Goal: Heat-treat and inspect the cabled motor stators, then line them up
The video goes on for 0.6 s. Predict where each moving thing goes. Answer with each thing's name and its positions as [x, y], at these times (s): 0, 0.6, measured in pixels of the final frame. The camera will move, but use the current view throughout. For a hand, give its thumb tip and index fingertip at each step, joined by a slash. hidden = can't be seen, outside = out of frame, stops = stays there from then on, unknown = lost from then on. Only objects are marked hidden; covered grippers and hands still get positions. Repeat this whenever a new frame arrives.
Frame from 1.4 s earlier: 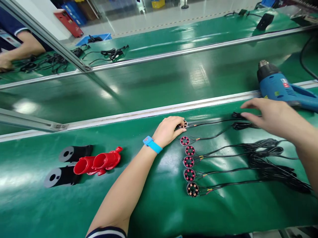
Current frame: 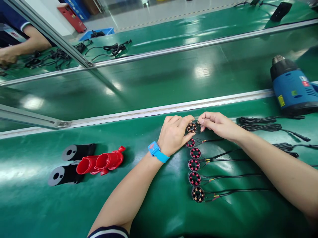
left hand: [194, 132]/[193, 121] [193, 149]/[192, 145]
right hand: [199, 122]/[199, 124] [213, 132]/[213, 129]

